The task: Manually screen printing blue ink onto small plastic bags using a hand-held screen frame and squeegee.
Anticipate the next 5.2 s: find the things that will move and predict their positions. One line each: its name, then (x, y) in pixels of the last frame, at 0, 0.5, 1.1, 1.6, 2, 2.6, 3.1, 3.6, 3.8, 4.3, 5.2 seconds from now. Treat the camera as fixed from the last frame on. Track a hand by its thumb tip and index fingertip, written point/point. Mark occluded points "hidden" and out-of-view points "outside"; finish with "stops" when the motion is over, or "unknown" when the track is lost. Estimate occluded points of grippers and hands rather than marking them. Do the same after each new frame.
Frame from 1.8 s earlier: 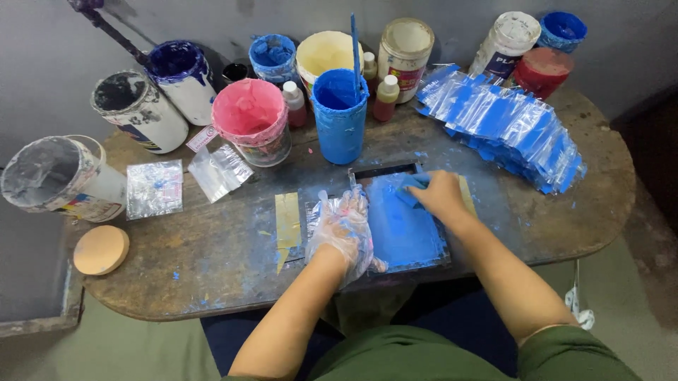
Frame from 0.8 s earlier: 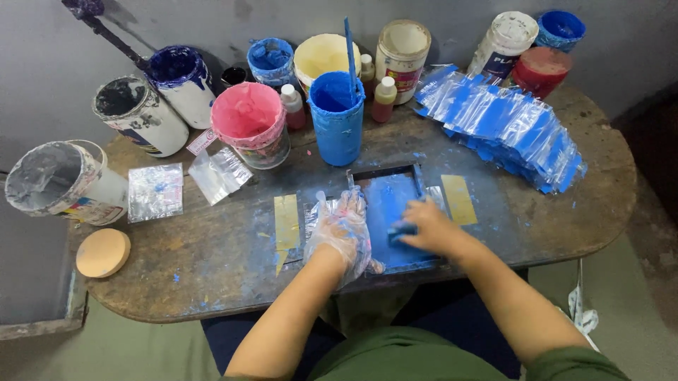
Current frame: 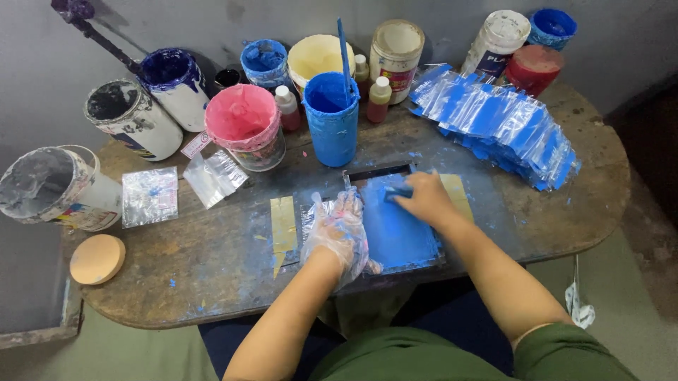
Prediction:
ink-stained screen printing frame: hidden hidden hidden hidden hidden (391, 219) (387, 219) (388, 221) (389, 220) (404, 211) (490, 195)
small teal squeegee: (397, 190) (401, 193) (398, 210) (403, 232) (399, 197) (409, 260) (411, 262) (411, 262) (411, 262) (429, 257) (509, 249)
right hand: (392, 199)/(399, 193) (395, 197)/(407, 196) (394, 215)/(399, 211) (403, 230)/(406, 223) (398, 202)/(405, 195) (410, 282)/(396, 256) (418, 225)/(425, 209) (416, 225)/(428, 211) (418, 226)/(424, 208) (434, 218)/(437, 194) (524, 212)/(528, 176)

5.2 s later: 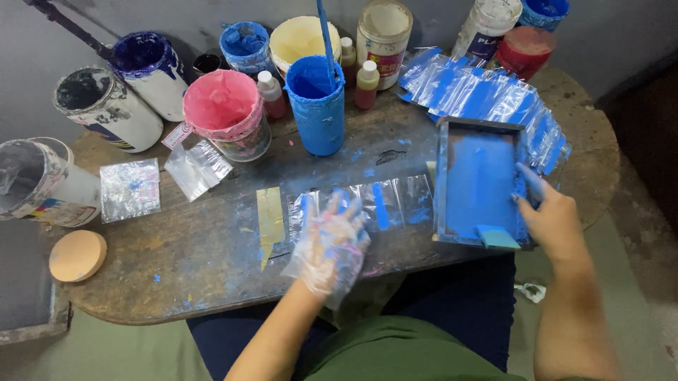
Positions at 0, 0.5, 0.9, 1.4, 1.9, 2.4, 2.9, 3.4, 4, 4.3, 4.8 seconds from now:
ink-stained screen printing frame: (480, 184) (417, 207) (417, 204) (416, 205) (414, 206) (413, 206) (415, 206) (413, 208) hidden hidden hidden
small teal squeegee: (498, 238) (441, 250) (441, 250) (441, 250) (441, 250) (437, 249) (438, 200) (424, 183) (429, 213) (429, 221) (413, 237)
right hand: (513, 201)/(518, 164) (448, 212)/(449, 188) (448, 210)/(449, 189) (446, 212)/(448, 191) (445, 208)/(451, 184) (443, 267)/(438, 246) (432, 213)/(437, 207) (425, 187)/(427, 185) (430, 216)/(425, 214) (435, 224)/(433, 217) (415, 239)/(414, 226)

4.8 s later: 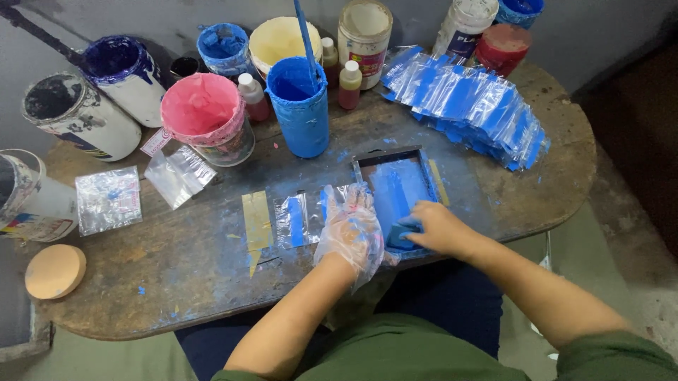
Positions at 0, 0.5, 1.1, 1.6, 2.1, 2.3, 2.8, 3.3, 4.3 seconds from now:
small teal squeegee: (403, 235) (398, 238) (395, 231) (425, 232) (410, 200) (434, 224) (400, 193) (408, 212) (405, 183)
right hand: (405, 237)/(403, 223) (399, 234)/(405, 228) (392, 229)/(401, 222) (430, 238)/(429, 225) (415, 209)/(414, 203) (439, 232)/(436, 225) (407, 203)/(405, 199) (408, 221)/(409, 209) (406, 191)/(411, 188)

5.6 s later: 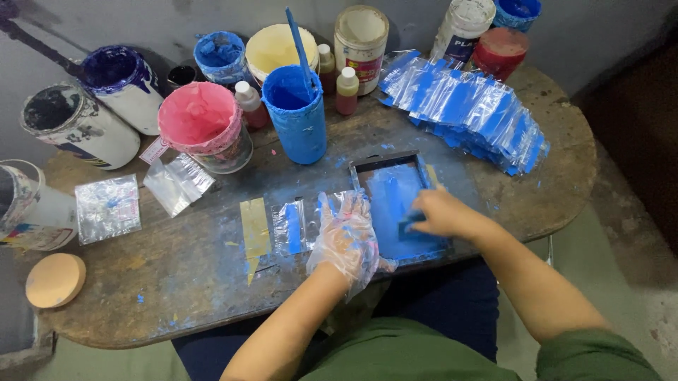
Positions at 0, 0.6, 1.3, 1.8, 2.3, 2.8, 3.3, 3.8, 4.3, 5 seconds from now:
small teal squeegee: (411, 225) (406, 198) (408, 211) (408, 207) (419, 242) (405, 174) (419, 228) (409, 206) (413, 246) (410, 229)
right hand: (410, 228)/(415, 222) (406, 204)/(411, 201) (407, 213)/(411, 205) (410, 214)/(416, 211) (419, 241)/(423, 231) (409, 188)/(414, 182) (420, 231)/(426, 225) (411, 210)/(413, 209) (415, 246)/(419, 233) (413, 233)/(415, 228)

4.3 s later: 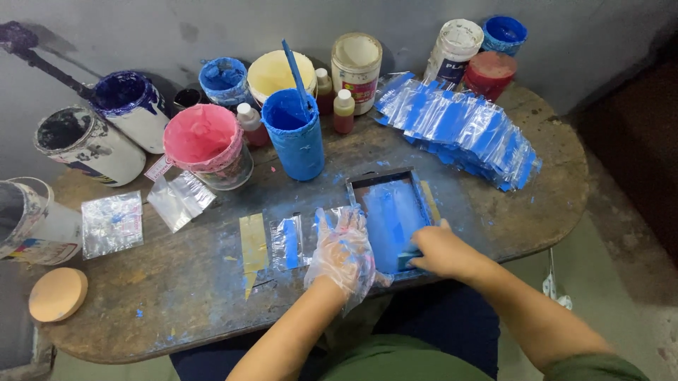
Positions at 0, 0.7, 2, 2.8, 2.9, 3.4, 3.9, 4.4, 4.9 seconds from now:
small teal squeegee: (409, 259) (405, 242) (406, 252) (396, 258) (395, 253) (397, 220) (393, 203) (386, 218) (403, 239)
right hand: (410, 259)/(414, 246) (409, 246)/(411, 241) (404, 252)/(408, 245) (403, 261)/(405, 251) (399, 258)/(400, 248) (394, 226)/(402, 225) (391, 211)/(402, 208) (388, 224)/(399, 214) (403, 238)/(411, 230)

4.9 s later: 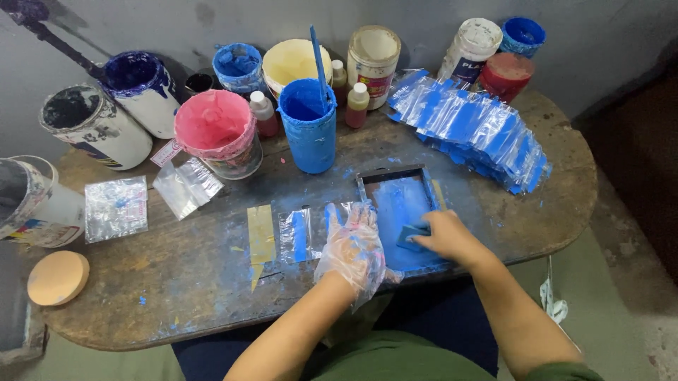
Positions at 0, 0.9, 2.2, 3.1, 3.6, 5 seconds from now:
ink-stained screen printing frame: (406, 221) (407, 222) (409, 221) (407, 219) (409, 218) (469, 222)
small teal squeegee: (412, 237) (414, 204) (418, 189) (430, 256) (430, 256) (498, 265)
left hand: (386, 250)/(386, 210) (381, 254)/(385, 213) (384, 252)/(384, 212) (356, 230)/(345, 204) (359, 229)/(356, 201) (303, 209)/(328, 194)
right hand: (412, 235)/(421, 228) (414, 211)/(423, 204) (415, 194)/(421, 191) (438, 243)/(439, 219) (438, 228)/(448, 201) (508, 232)/(513, 201)

